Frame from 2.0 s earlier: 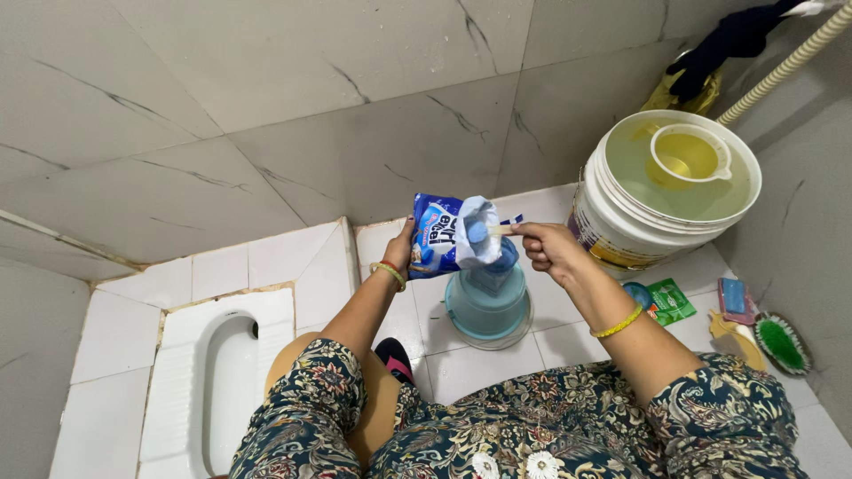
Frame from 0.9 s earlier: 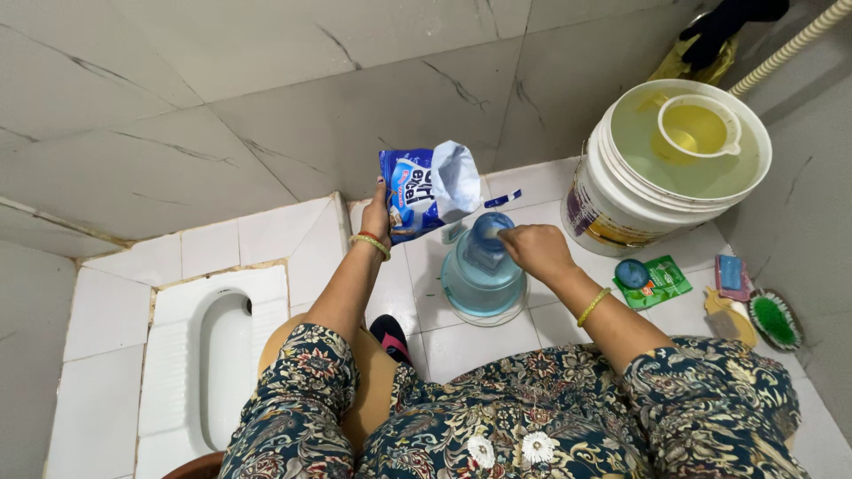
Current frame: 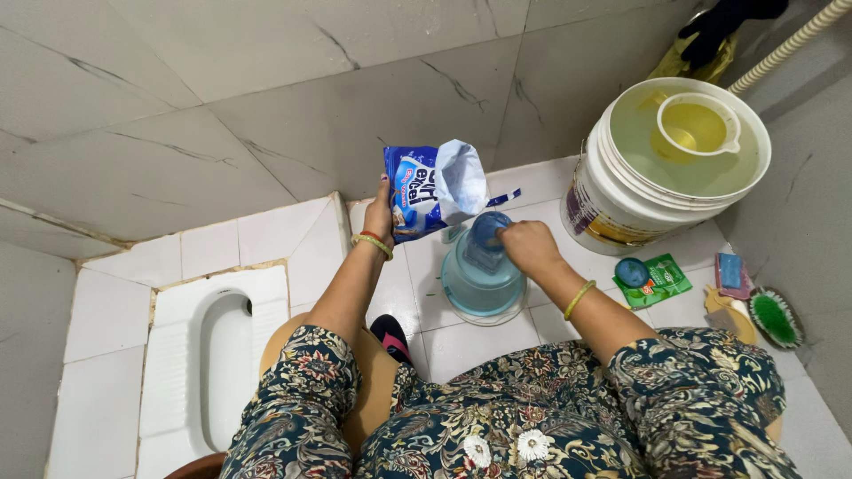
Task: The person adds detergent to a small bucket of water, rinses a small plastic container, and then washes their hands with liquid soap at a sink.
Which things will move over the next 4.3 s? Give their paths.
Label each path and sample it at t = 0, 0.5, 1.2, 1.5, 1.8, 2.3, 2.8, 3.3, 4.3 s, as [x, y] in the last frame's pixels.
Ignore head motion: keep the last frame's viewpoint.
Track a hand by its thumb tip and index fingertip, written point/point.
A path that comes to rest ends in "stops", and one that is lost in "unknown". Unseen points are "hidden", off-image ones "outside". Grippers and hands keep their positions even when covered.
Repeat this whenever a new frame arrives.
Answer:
blue Surf Excel detergent packet: [431, 190] [432, 191] [427, 192] [413, 211] [419, 184] [456, 196] [467, 212] [448, 204] [416, 188]
small pale plastic scoop: [497, 233] [493, 229] [493, 237] [500, 231] [513, 190] [478, 204] [481, 212] [483, 218] [494, 227]
left hand: [383, 178]/[404, 189] [382, 178]/[405, 188] [382, 178]/[403, 171] [378, 172]/[406, 165] [368, 159]/[395, 151] [414, 164]/[439, 165] [442, 186]/[455, 200] [409, 182]/[420, 198] [371, 175]/[384, 189]
right hand: [501, 240]/[502, 241] [505, 235]/[505, 235] [501, 237]/[508, 238] [510, 236]/[516, 235] [534, 191]/[538, 191] [492, 219]/[495, 212] [490, 237]/[491, 238] [500, 217]/[492, 224] [503, 240]/[507, 241]

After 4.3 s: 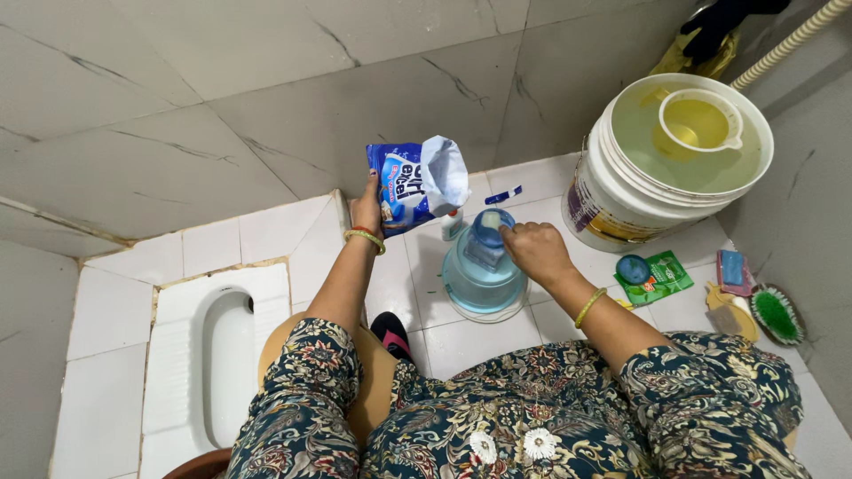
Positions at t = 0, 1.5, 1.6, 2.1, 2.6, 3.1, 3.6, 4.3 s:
blue Surf Excel detergent packet: [417, 184] [469, 212] [464, 210] [438, 199] [420, 188] [433, 191] [475, 209] [469, 218]
small pale plastic scoop: [495, 222] hidden hidden [497, 200] [498, 224] [504, 174] hidden hidden
left hand: [372, 171]/[385, 185] [436, 186]/[439, 215] [429, 185]/[438, 210] [397, 181]/[413, 197] [376, 174]/[387, 189] [395, 170]/[414, 166] [445, 178]/[466, 189] [451, 191]/[456, 214]
right hand: [504, 236]/[508, 236] [485, 228]/[489, 238] [491, 224]/[490, 232] [528, 198]/[520, 209] [510, 243]/[505, 232] [544, 175]/[536, 179] [495, 230]/[496, 235] [492, 233]/[490, 240]

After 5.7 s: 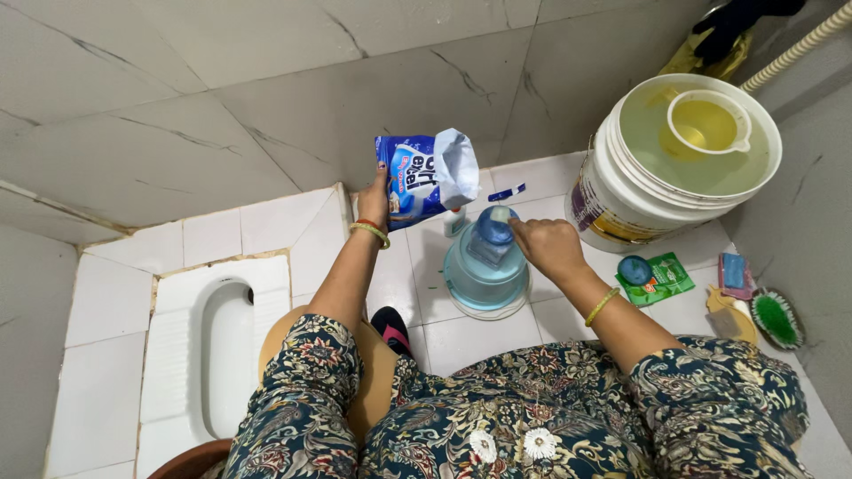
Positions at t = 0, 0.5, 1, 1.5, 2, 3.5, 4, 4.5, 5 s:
blue Surf Excel detergent packet: [426, 177] [437, 184] [476, 208] [473, 211] [452, 201] [451, 165] [484, 208] stops
small pale plastic scoop: [505, 217] [531, 185] [520, 191] [509, 198] [498, 205] [548, 167] hidden hidden hidden
left hand: [381, 165]/[395, 176] [393, 168]/[403, 182] [450, 181]/[469, 200] [451, 184]/[455, 207] [413, 179]/[424, 200] [403, 150]/[429, 153] [457, 180]/[480, 195] [454, 173]/[476, 194] [458, 173]/[470, 193]
right hand: [512, 230]/[517, 228] [558, 185]/[549, 186] [506, 226]/[507, 227] [501, 232]/[496, 231] [528, 202]/[525, 210] [581, 170]/[574, 169] [514, 222]/[515, 223] [503, 228]/[504, 226] [505, 235]/[504, 231]

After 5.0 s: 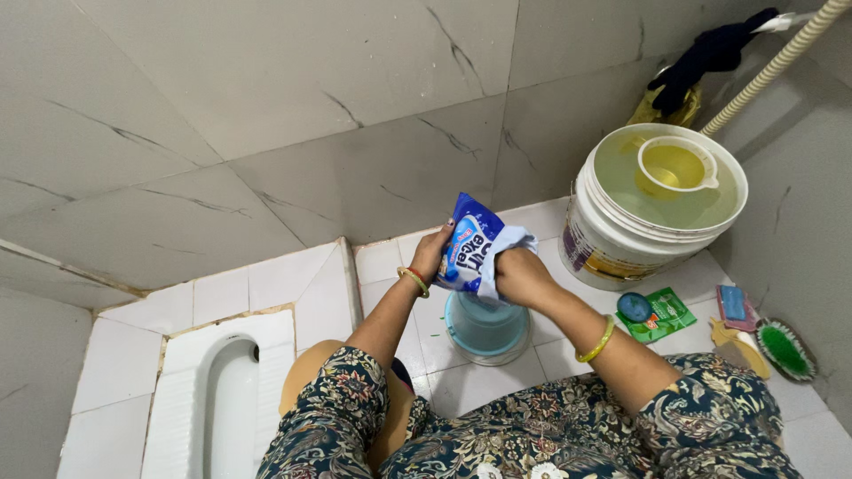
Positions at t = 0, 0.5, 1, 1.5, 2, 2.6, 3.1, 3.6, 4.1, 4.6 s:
blue Surf Excel detergent packet: [477, 247] [458, 240] [421, 234] [426, 230] [427, 227] [426, 224] [422, 224] [441, 217] [443, 224] [433, 218]
small pale plastic scoop: hidden [500, 242] [506, 245] [495, 262] [490, 267] [501, 264] [521, 204] [537, 220] [479, 246] [459, 237]
left hand: [449, 221]/[462, 239] [419, 219]/[429, 239] [381, 223]/[388, 244] [385, 216]/[391, 237] [385, 214]/[395, 233] [380, 209]/[397, 215] [379, 204]/[402, 195] [393, 201]/[410, 217] [398, 202]/[416, 219] [386, 208]/[409, 204]
right hand: [496, 276]/[495, 272] [526, 239]/[519, 246] [526, 244]/[522, 247] [502, 271]/[503, 267] [497, 276]/[498, 273] [515, 274]/[520, 275] [547, 210]/[550, 212] [558, 206]/[561, 207] [492, 251]/[492, 245] [486, 252]/[485, 244]

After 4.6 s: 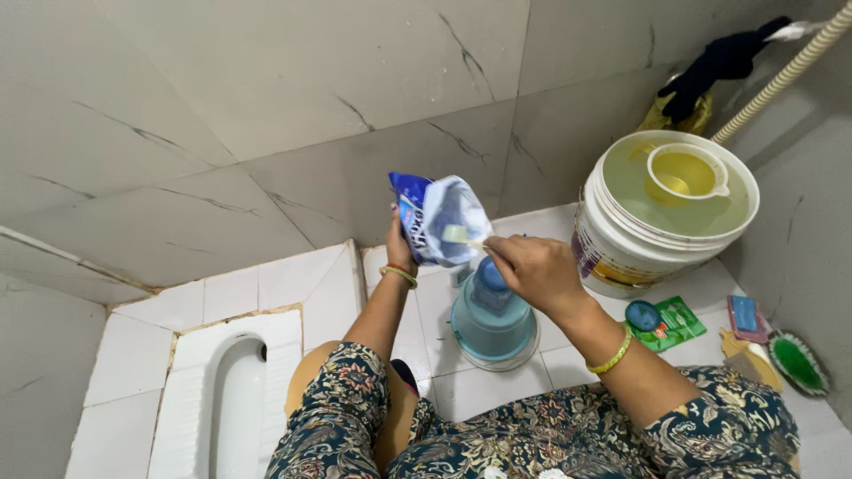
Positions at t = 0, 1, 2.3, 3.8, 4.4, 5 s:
blue Surf Excel detergent packet: [439, 220] [457, 230] [473, 234] [500, 238] [497, 235] [463, 222]
small pale plastic scoop: [465, 237] [507, 255] [550, 237] [555, 243] [552, 241] [551, 234]
left hand: [393, 209]/[416, 206] [407, 199]/[413, 197] [438, 252]/[436, 236] [468, 241]/[467, 219] [463, 237]/[461, 221] [424, 230]/[424, 221]
right hand: [491, 252]/[490, 244] [508, 257]/[515, 252] [562, 252]/[570, 250] [561, 259]/[569, 260] [558, 257]/[567, 258] [562, 250]/[568, 252]

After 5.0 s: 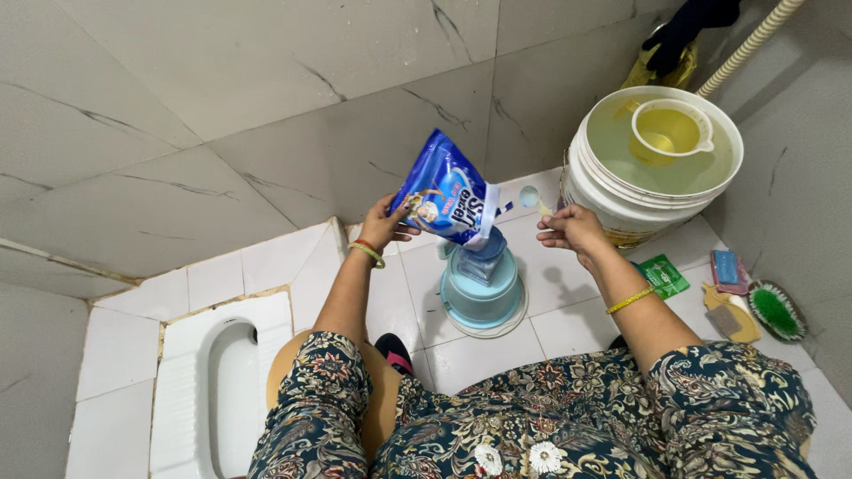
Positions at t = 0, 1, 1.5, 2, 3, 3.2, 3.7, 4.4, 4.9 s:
blue Surf Excel detergent packet: [446, 194] [374, 210] [427, 193] [430, 191] [449, 187] [431, 183] [414, 189] stops
small pale plastic scoop: [537, 202] [461, 200] [441, 206] [464, 215] [499, 229] [500, 226] [486, 236] [479, 234] [486, 240]
left hand: [406, 205]/[406, 196] [369, 188]/[380, 185] [391, 210]/[400, 216] [384, 205]/[397, 204] [393, 188]/[406, 192] [374, 191]/[387, 191] [363, 199]/[376, 194] stops
right hand: [547, 218]/[554, 219] [498, 209]/[499, 203] [457, 227]/[456, 223] [470, 229]/[464, 224] [517, 235]/[509, 232] [510, 230]/[509, 226] [495, 235]/[497, 235] [493, 239]/[493, 238] [494, 234]/[500, 229]

